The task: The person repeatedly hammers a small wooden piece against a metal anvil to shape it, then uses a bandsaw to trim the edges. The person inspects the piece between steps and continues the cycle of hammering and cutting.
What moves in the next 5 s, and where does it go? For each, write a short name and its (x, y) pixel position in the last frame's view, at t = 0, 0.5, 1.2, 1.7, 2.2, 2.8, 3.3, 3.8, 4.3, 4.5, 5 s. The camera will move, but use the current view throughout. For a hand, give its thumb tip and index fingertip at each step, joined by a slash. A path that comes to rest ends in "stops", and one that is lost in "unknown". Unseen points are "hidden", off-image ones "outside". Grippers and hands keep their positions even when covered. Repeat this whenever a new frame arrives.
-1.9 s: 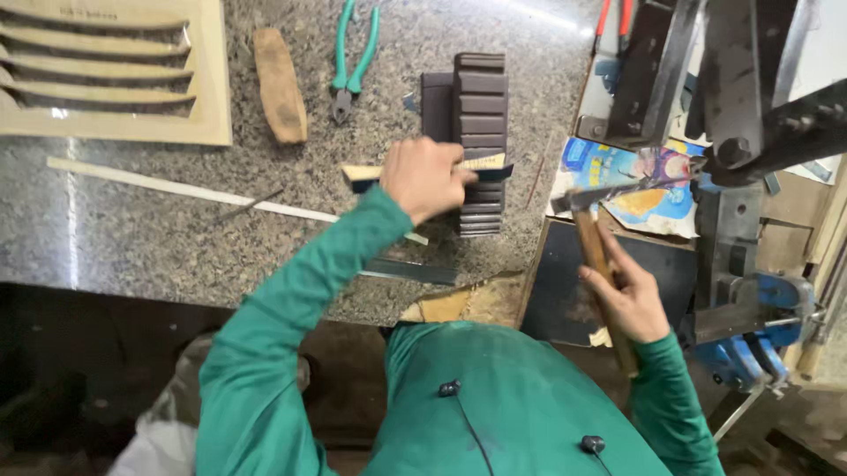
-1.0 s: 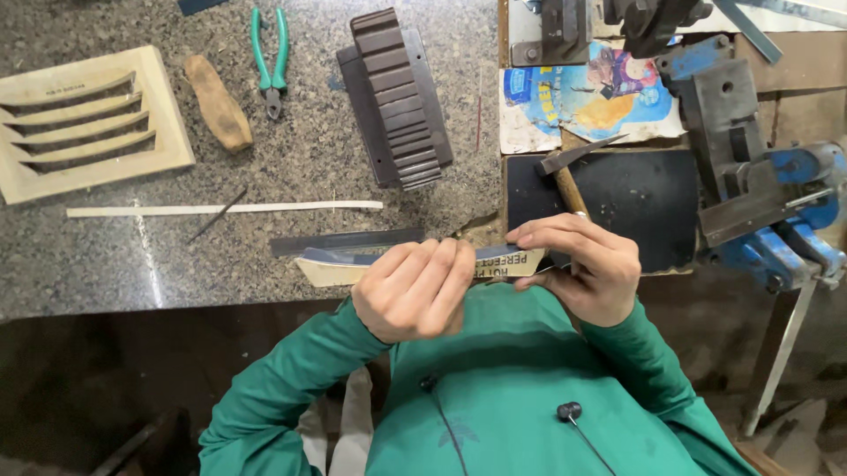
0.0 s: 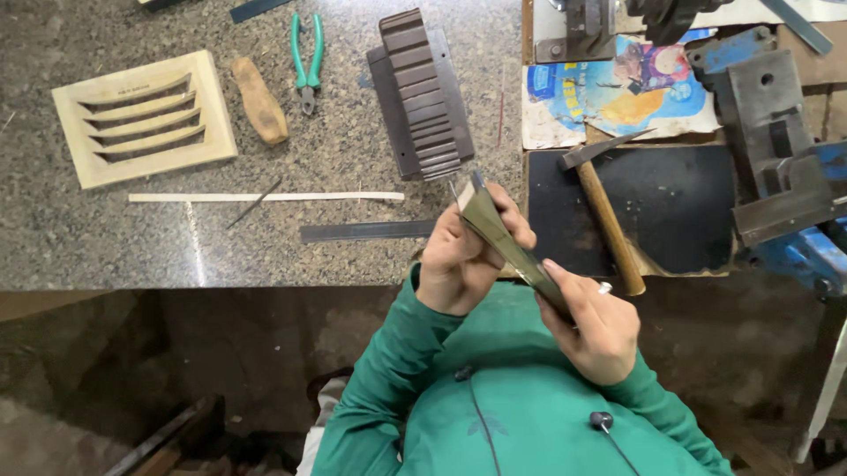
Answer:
curved pale wooden piece: (511, 249) (518, 278) (531, 304) (514, 294) (520, 299) (617, 219) (637, 215) stops
bent dark steel strip: (516, 241) (524, 274) (543, 302) (527, 291) (532, 293) (564, 195) (758, 115) (738, 93) (731, 97) (726, 93) (737, 96)
long steel lever of the blue bender: (830, 386) (830, 386) (830, 386) (830, 386) (830, 386) (830, 386) (830, 386) (730, 380) (720, 371) (740, 377) (738, 369)
left hand: (464, 234)/(502, 199) (483, 251)/(521, 227) (507, 285)/(543, 249) (493, 250)/(523, 228) (505, 257)/(514, 235) (569, 207)/(564, 181) (739, 131)/(764, 114) (719, 110)/(741, 99) (702, 111)/(725, 102) stops
right hand: (539, 294)/(552, 258) (550, 348)/(583, 266) (549, 260)/(546, 221) (545, 335)/(536, 317) (539, 337)/(531, 321) (599, 251)/(599, 232) (754, 305)/(795, 293) (770, 448)/(783, 459) (743, 418)/(765, 426) (776, 433)/(781, 436) (758, 428)/(768, 430)

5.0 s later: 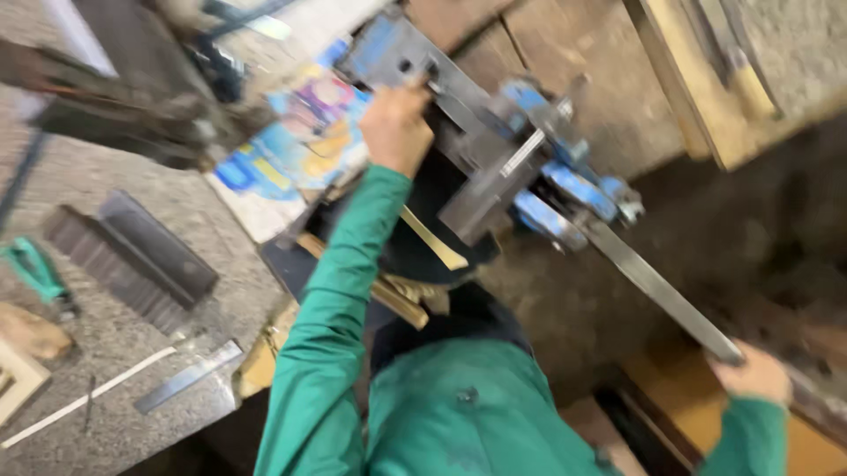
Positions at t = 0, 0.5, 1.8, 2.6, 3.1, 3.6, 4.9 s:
curved pale wooden piece: (426, 235) (426, 235) (197, 346) (227, 356) (259, 361) (223, 330) (224, 328)
bent dark steel strip: (429, 77) (333, 207) (128, 404) (138, 403) (114, 430) (97, 428) (128, 419)
long steel lever of the blue bender: (664, 294) (571, 422) stops
left hand: (410, 107)/(423, 90) (323, 196)/(332, 178) (89, 396)/(97, 380) (114, 411)/(124, 393) (66, 429)/(70, 414) (33, 424)/(46, 409) (94, 417)/(99, 407)
right hand: (700, 354)/(718, 348) (604, 288)/(613, 274) (250, 407)/(220, 399) (269, 408)/(241, 397) (283, 420)/(260, 406) (262, 407)/(231, 387) (272, 388)/(237, 378)

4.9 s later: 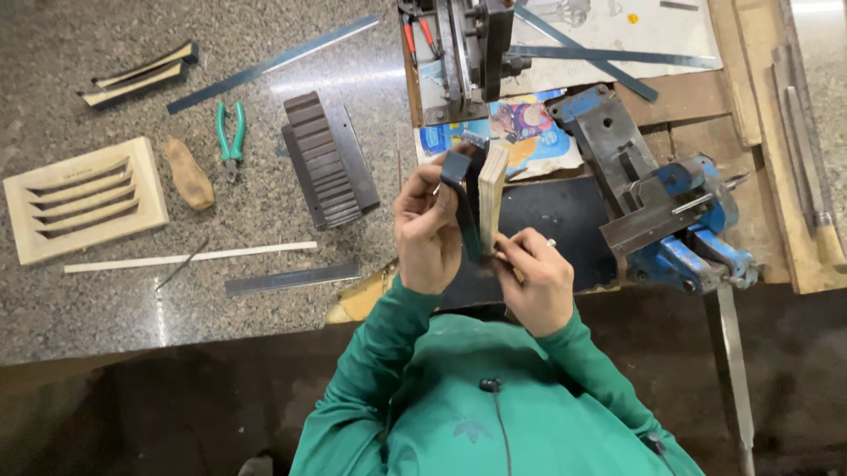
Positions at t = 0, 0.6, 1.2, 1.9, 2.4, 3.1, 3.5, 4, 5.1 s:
curved pale wooden piece: (491, 198) (487, 219) (465, 223) (480, 238) (485, 243) (490, 251) (491, 244) (489, 256) (440, 236)
bent dark steel strip: (466, 201) (468, 212) (446, 203) (457, 198) (471, 225) (476, 234) (485, 242) (482, 263) (432, 240)
left hand: (447, 187)/(450, 183) (461, 209)/(457, 207) (422, 185)/(420, 154) (448, 204)/(446, 151) (453, 212)/(461, 197) (460, 218)/(456, 209) (468, 239)/(459, 181) (464, 253)/(467, 202) (429, 239)/(440, 222)
right hand: (498, 260)/(493, 234) (485, 269)/(479, 244) (490, 288)/(479, 248) (485, 305)/(494, 246) (501, 273)/(508, 239) (505, 281)/(511, 247) (512, 281)/(519, 243) (523, 293)/(532, 255) (464, 279)/(458, 245)

